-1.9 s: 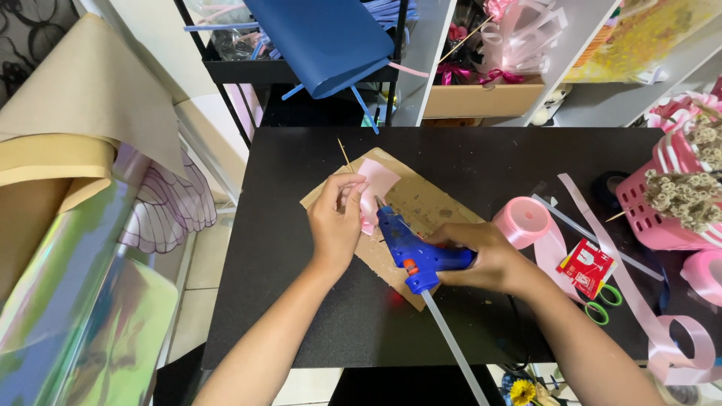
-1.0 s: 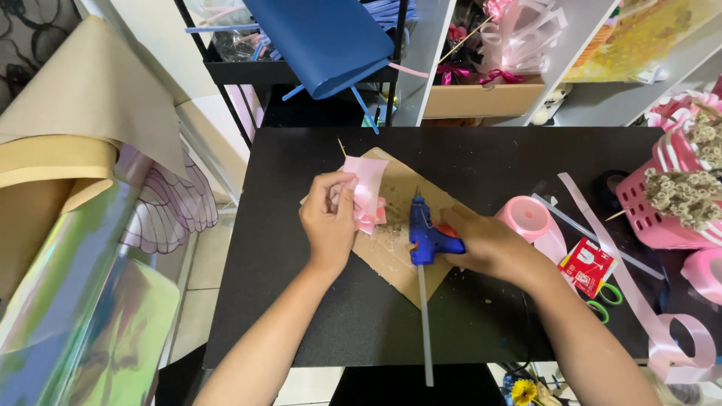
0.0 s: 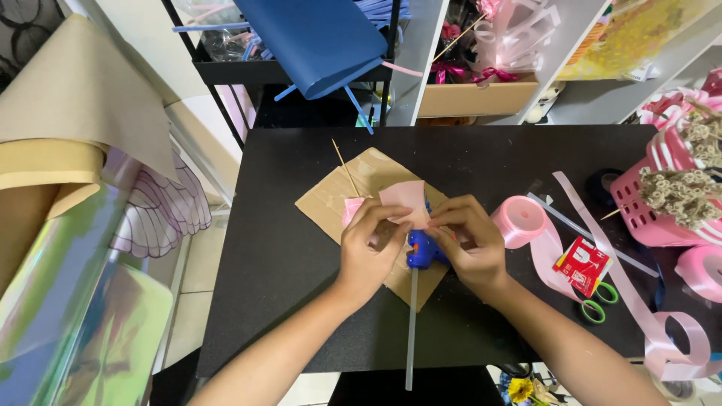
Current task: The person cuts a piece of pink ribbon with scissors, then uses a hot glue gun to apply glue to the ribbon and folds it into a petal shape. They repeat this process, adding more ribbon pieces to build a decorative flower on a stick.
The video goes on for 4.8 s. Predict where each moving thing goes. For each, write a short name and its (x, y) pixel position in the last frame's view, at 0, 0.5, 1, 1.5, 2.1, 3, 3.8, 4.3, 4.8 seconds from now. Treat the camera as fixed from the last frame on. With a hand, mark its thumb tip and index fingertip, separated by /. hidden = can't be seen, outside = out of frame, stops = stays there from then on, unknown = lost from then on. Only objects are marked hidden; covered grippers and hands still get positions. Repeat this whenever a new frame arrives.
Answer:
pink ribbon petal piece: (405, 203) (412, 210) (414, 209) (409, 206) (408, 206) (411, 209) (387, 197) (367, 184) (378, 195)
left hand: (409, 222)/(408, 209) (419, 226)/(418, 217) (427, 233)/(418, 216) (416, 224)/(410, 212) (413, 228)/(391, 191) (413, 230)/(391, 189) (396, 213)/(397, 203) (374, 196)/(379, 195) (385, 227)/(405, 192)
right hand: (431, 226)/(434, 221) (429, 224)/(436, 226) (427, 228)/(439, 230) (423, 231)/(437, 233) (421, 234)/(422, 221) (418, 233)/(421, 228) (422, 227)/(426, 199) (489, 185)/(473, 202) (446, 218)/(440, 221)

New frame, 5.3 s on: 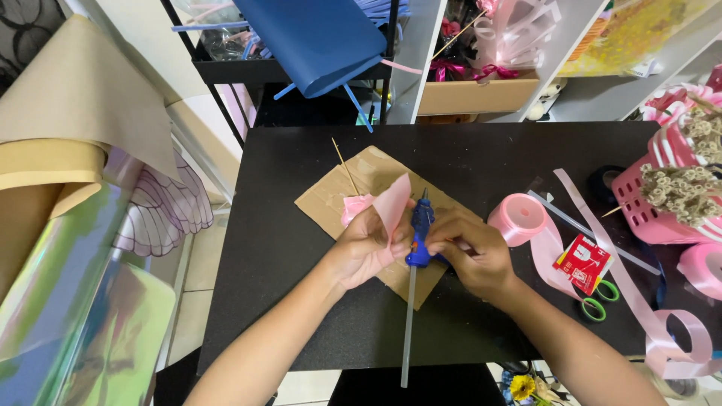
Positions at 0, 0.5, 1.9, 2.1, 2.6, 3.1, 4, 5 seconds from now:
pink ribbon petal piece: (393, 204) (413, 198) (421, 229) (421, 231) (420, 230) (420, 229) (391, 199) (369, 175)
left hand: (393, 236)/(414, 203) (411, 220)/(397, 188) (408, 220)/(416, 211) (408, 221)/(417, 212) (406, 219)/(413, 208) (408, 219)/(410, 210) (377, 196)/(378, 185) (354, 187)/(352, 175)
right hand: (424, 242)/(423, 245) (464, 202)/(458, 221) (444, 222)/(429, 223) (440, 225)/(425, 224) (439, 225)/(426, 227) (437, 225)/(425, 226) (449, 234)/(433, 206) (436, 269)/(432, 226)

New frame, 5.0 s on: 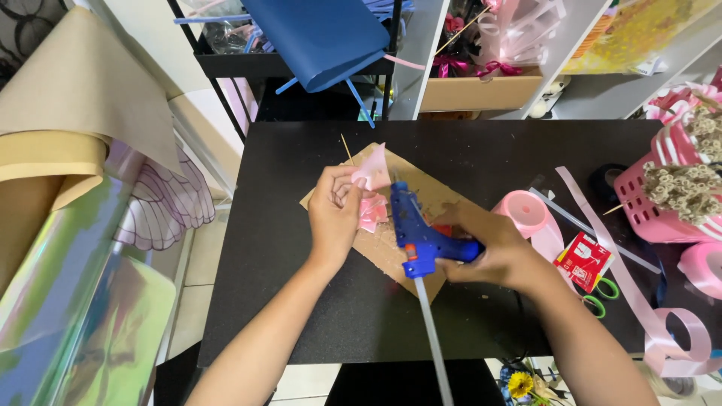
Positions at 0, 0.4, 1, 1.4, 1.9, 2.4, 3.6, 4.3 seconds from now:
blue hot glue gun: (420, 236) (413, 239) (413, 237) (424, 237) (431, 252) stops
pink ribbon petal piece: (371, 170) (375, 175) (376, 174) (355, 158) (429, 233) (416, 225) stops
left hand: (356, 182)/(354, 170) (361, 183)/(360, 174) (359, 182)/(358, 174) (346, 176)/(337, 161) (417, 236)/(412, 208) (408, 215)/(406, 200) (403, 213)/(412, 207) (407, 212)/(417, 201)
right hand: (437, 264)/(433, 222) (432, 264)/(429, 229) (435, 262)/(432, 226) (446, 264)/(440, 231) (453, 220)/(445, 191) (437, 227)/(433, 225) (433, 236)/(426, 237) (432, 237)/(422, 235)

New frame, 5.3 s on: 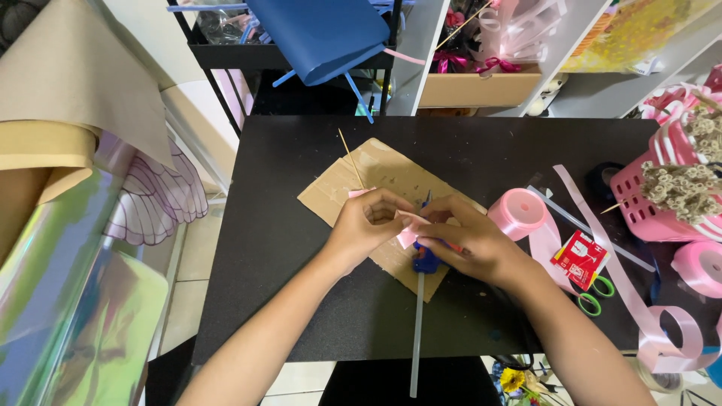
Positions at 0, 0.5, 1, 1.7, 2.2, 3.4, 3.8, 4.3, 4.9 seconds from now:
blue hot glue gun: (428, 251) (428, 251) (428, 251) (428, 251) (428, 251) (434, 237) (425, 246) stops
pink ribbon petal piece: (411, 227) (414, 226) (414, 226) (419, 237) (414, 233) (383, 196) (376, 190) stops
left hand: (412, 222)/(412, 206) (414, 223)/(415, 208) (418, 227)/(418, 209) (420, 233)/(423, 218) (416, 220)/(421, 207) (379, 190)/(383, 179) (365, 182)/(367, 171) (380, 183)/(379, 175) (375, 185)/(376, 175)
right hand: (422, 243)/(419, 234) (426, 226)/(424, 217) (428, 228)/(424, 224) (429, 224)/(420, 216) (432, 222)/(421, 225) (459, 272)/(450, 234) (447, 275)/(437, 235) (444, 274)/(432, 241) (444, 272)/(434, 245)

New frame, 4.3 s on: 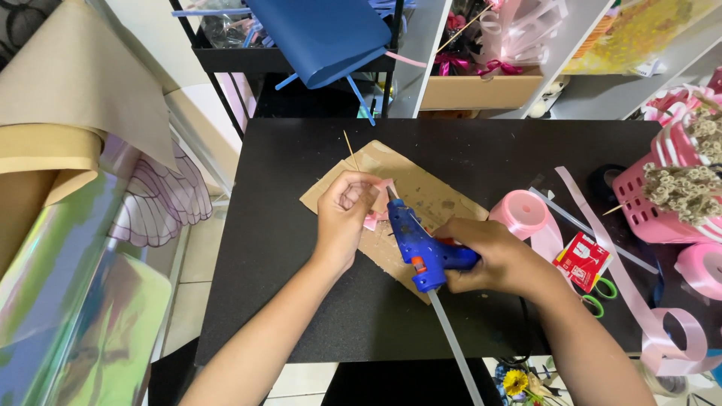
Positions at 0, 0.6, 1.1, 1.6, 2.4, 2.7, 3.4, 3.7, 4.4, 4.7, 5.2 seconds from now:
blue hot glue gun: (422, 248) (424, 249) (427, 248) (427, 248) (432, 230) stops
pink ribbon petal piece: (381, 195) (379, 193) (381, 189) (381, 189) (377, 190) (394, 212) (414, 246) stops
left hand: (381, 185)/(381, 176) (377, 186)/(378, 177) (376, 185)/(371, 171) (383, 188)/(382, 169) (372, 189)/(376, 174) (393, 200)/(397, 189) (415, 232)/(423, 225) (416, 237)/(422, 228) stops
right hand: (446, 275)/(434, 242) (446, 273)/(436, 247) (447, 274)/(440, 244) (447, 275)/(441, 246) (445, 255)/(444, 227) (440, 240)/(440, 206) (440, 239)/(432, 240) (438, 246)/(428, 243) (437, 244)/(428, 243) (437, 245)/(430, 244) (445, 242)/(431, 238)

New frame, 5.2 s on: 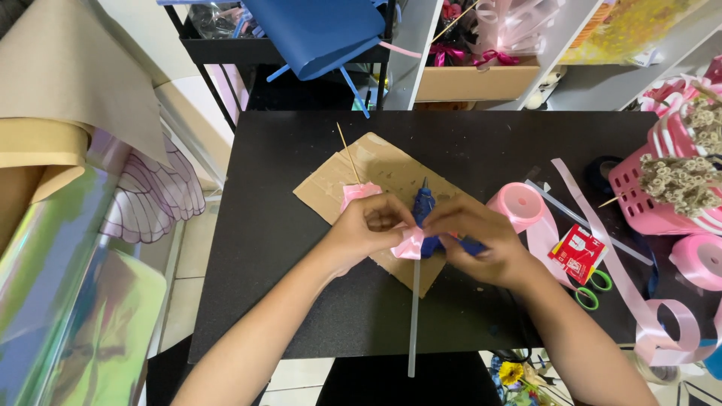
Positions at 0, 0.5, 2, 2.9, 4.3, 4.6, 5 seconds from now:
pink ribbon petal piece: (408, 242) (411, 241) (405, 221) (401, 212) (418, 202) (419, 195) (419, 196)
left hand: (409, 234)/(416, 221) (417, 240)/(417, 222) (410, 226)/(415, 205) (404, 213)/(407, 194) (428, 227)/(430, 213) (417, 213)/(419, 213) (403, 206)/(407, 211)
right hand: (440, 236)/(426, 232) (426, 238)/(423, 232) (430, 226)/(422, 218) (477, 181)/(466, 177) (431, 217)/(437, 221) (419, 216)/(422, 218) (435, 202)/(437, 190)

